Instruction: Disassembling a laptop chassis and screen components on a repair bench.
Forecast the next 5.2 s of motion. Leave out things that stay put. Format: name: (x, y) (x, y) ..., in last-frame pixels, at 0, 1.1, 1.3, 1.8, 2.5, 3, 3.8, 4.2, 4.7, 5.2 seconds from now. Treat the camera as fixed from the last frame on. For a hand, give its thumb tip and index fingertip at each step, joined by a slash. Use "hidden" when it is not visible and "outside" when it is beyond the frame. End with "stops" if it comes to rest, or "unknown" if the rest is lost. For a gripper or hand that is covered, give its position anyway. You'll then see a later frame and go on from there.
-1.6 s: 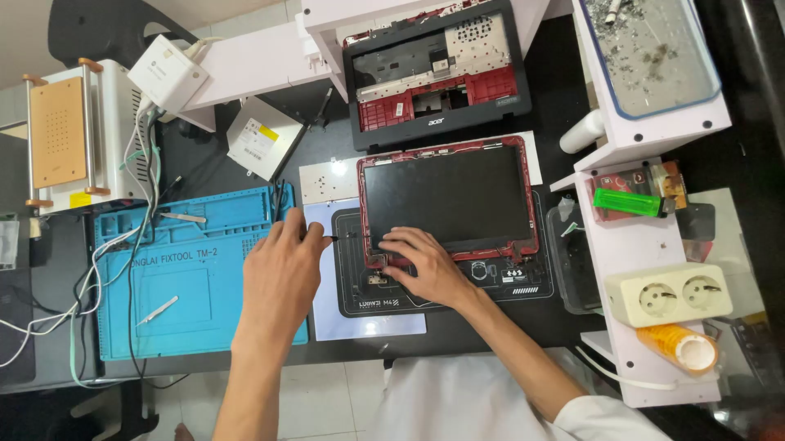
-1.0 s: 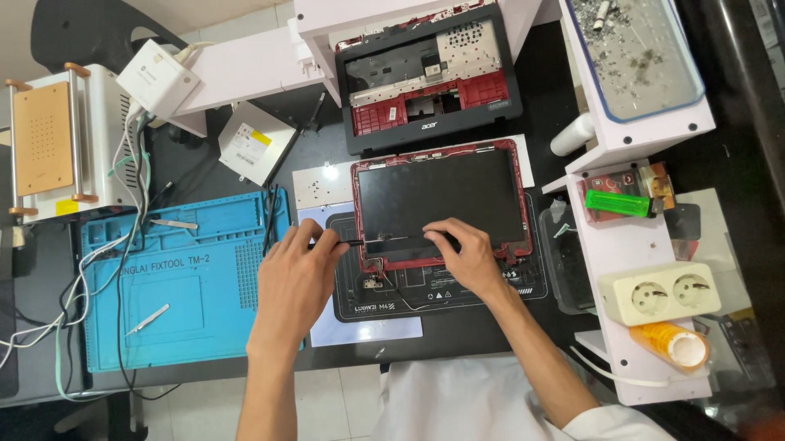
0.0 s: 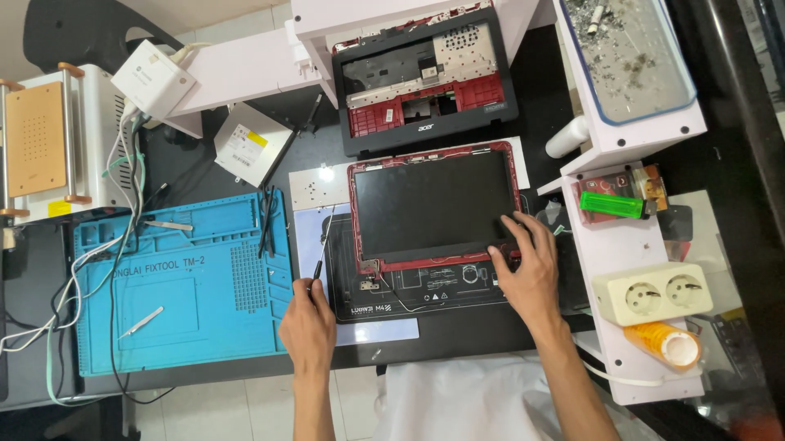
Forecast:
black-handled screwdriver: (321, 255) (322, 268) (322, 268) (322, 268) (322, 268) (322, 268) (322, 268) (321, 268) (329, 245) (328, 236)
small metal laptop hinge: (369, 283) hidden hidden hidden (364, 269) (339, 196) (320, 139) (326, 136) stops
left hand: (316, 283)/(311, 287) (378, 291)/(376, 269) (386, 292)/(386, 274) (379, 287)/(372, 270) (356, 282)/(358, 273) (339, 214)/(335, 207) (304, 156)/(302, 152) (328, 282)/(314, 279) (330, 265)/(333, 261) (333, 257)/(333, 254)
right hand: (493, 249)/(506, 217) (500, 267)/(511, 252) (499, 265)/(509, 252) (464, 270)/(463, 255) (375, 277)/(376, 267) (350, 208)/(350, 202) (413, 209)/(408, 199) (429, 228)/(426, 217) (526, 250)/(534, 222) (507, 268)/(525, 228)

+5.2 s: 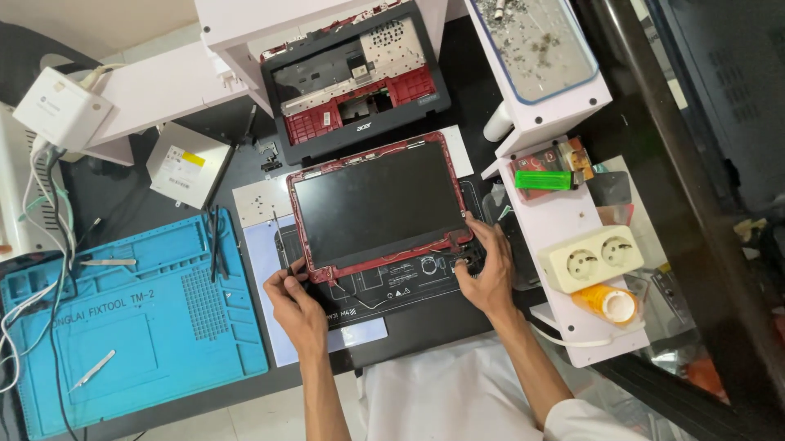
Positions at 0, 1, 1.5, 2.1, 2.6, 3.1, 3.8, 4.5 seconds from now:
black-handled screwdriver: (285, 254) (432, 222) (443, 221) (449, 223) hidden hidden hidden hidden
left hand: (290, 275)/(291, 271) (432, 223)/(423, 221) (440, 220)/(433, 217) (432, 221)/(435, 219) (434, 220)/(446, 213) (468, 205)/(463, 209) (479, 198)/(480, 202) (467, 203)/(467, 198)
right hand: (465, 259)/(475, 218) (449, 260)/(463, 239) (447, 258)/(461, 238) (447, 257)/(462, 239) (447, 258)/(460, 239) (446, 258)/(458, 241) (451, 259)/(464, 236) (450, 260)/(463, 246)

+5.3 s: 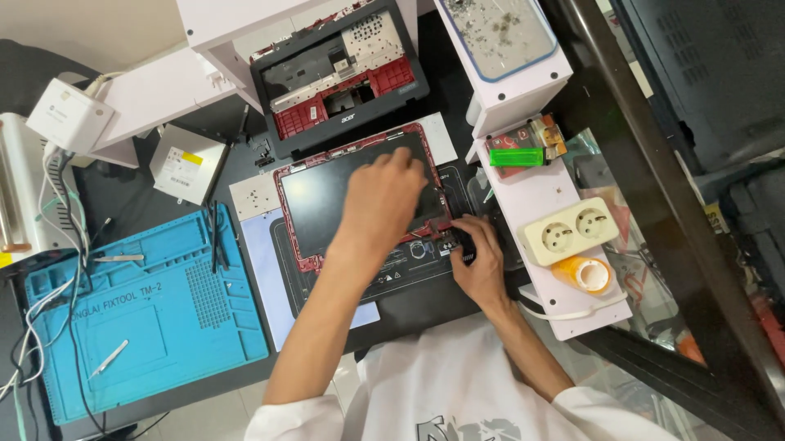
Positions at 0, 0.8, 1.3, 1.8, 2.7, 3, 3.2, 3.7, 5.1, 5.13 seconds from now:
black-handled screwdriver: hidden (366, 255) (337, 241) (294, 234) (366, 225) (380, 220) (385, 217) (392, 213) hidden hidden
left hand: (412, 187)/(410, 177) (334, 266)/(334, 271) (317, 266)/(325, 272) (279, 264)/(283, 249) (336, 232)/(338, 226) (365, 226)/(366, 218) (360, 229)/(371, 214) (361, 230)/(376, 213) (414, 214)/(416, 195) (416, 215)/(420, 197)
right hand: (457, 245)/(452, 222) (421, 227)/(415, 222) (401, 228)/(405, 196) (440, 207)/(436, 186) (431, 237)/(446, 210) (426, 239)/(444, 209) stops

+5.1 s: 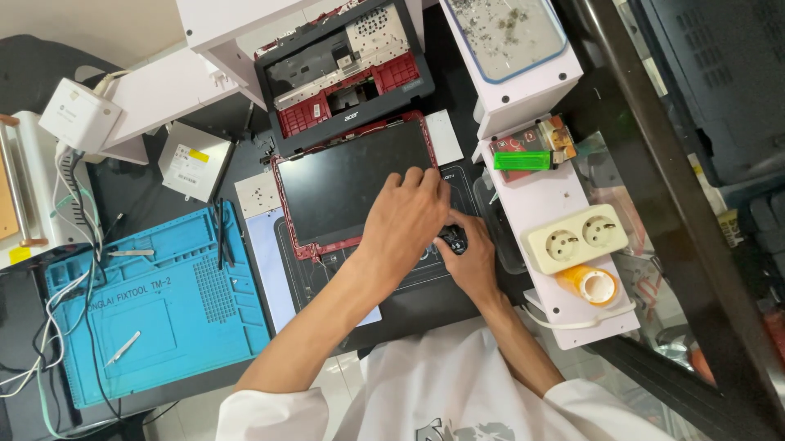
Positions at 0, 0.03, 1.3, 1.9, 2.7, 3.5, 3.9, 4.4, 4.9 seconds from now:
left hand: (419, 213)/(422, 194) (421, 214)/(425, 196) (436, 209)/(440, 198) (430, 205)/(430, 197) (396, 211)/(406, 196) (395, 213)/(402, 203) (410, 213)/(419, 200) (411, 197)/(416, 189) (409, 199)/(416, 188)
right hand: (434, 239)/(447, 209) (435, 239)/(447, 209) (438, 236)/(450, 216) (436, 238)/(449, 215) (436, 235)/(444, 216) (460, 224)/(459, 218) (460, 224)/(455, 211) (441, 232)/(454, 209) (440, 231)/(445, 221)

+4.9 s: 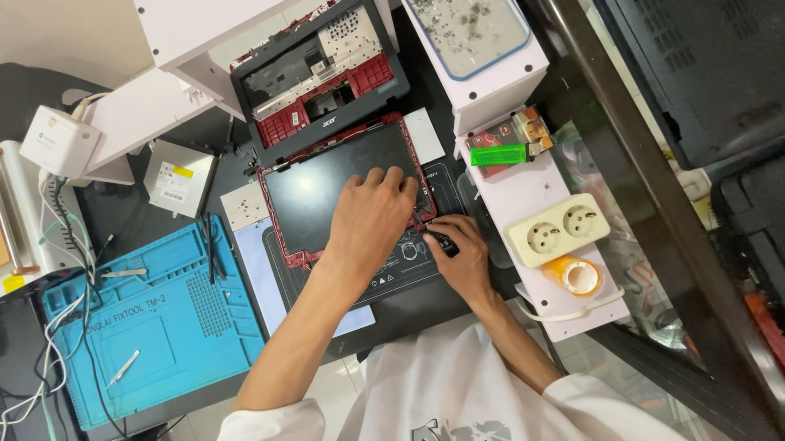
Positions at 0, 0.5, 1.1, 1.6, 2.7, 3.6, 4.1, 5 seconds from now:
black-handled screwdriver: hidden hidden hidden hidden hidden (339, 249) (312, 297) (231, 309)
left hand: (391, 207)/(397, 196) (398, 212)/(404, 201) (431, 204)/(434, 196) (431, 205)/(430, 201) (412, 216)/(417, 203) (342, 240)/(331, 244) (327, 287)/(322, 289) (254, 308)/(255, 314)
right hand: (427, 237)/(431, 226) (427, 238)/(430, 226) (430, 243)/(434, 225) (430, 245)/(433, 223) (429, 245)/(432, 228) (426, 239)/(427, 230) (382, 267)/(377, 262) (429, 252)/(429, 232)

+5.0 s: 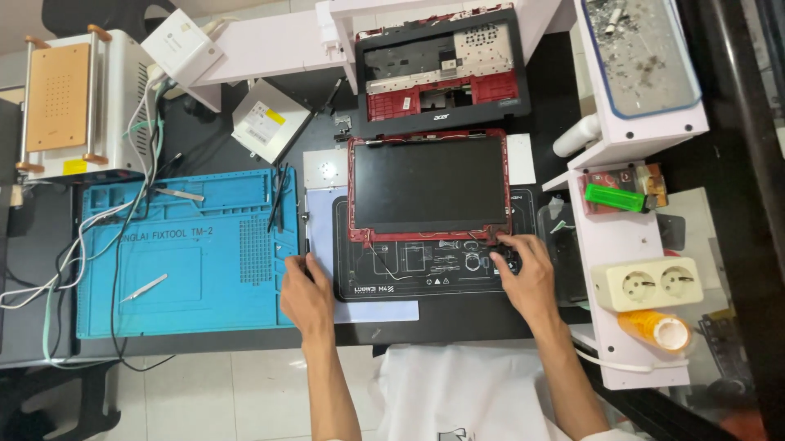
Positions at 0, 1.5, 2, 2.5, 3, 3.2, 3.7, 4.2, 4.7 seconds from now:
black-handled screwdriver: (307, 247) hidden hidden (309, 222) stops
small metal laptop hinge: (495, 243) (317, 129) (333, 130) stops
left hand: (309, 256)/(305, 262) (305, 127)/(306, 125) (316, 136)/(314, 127) (359, 234)/(349, 219) stops
right hand: (495, 255)/(503, 237) (467, 250)/(473, 221) (477, 238)/(498, 209) (477, 243)/(503, 210) (480, 243)/(492, 227) (480, 243)/(485, 229) (483, 240)/(483, 233) (484, 241)/(484, 235) (491, 237)/(494, 231)

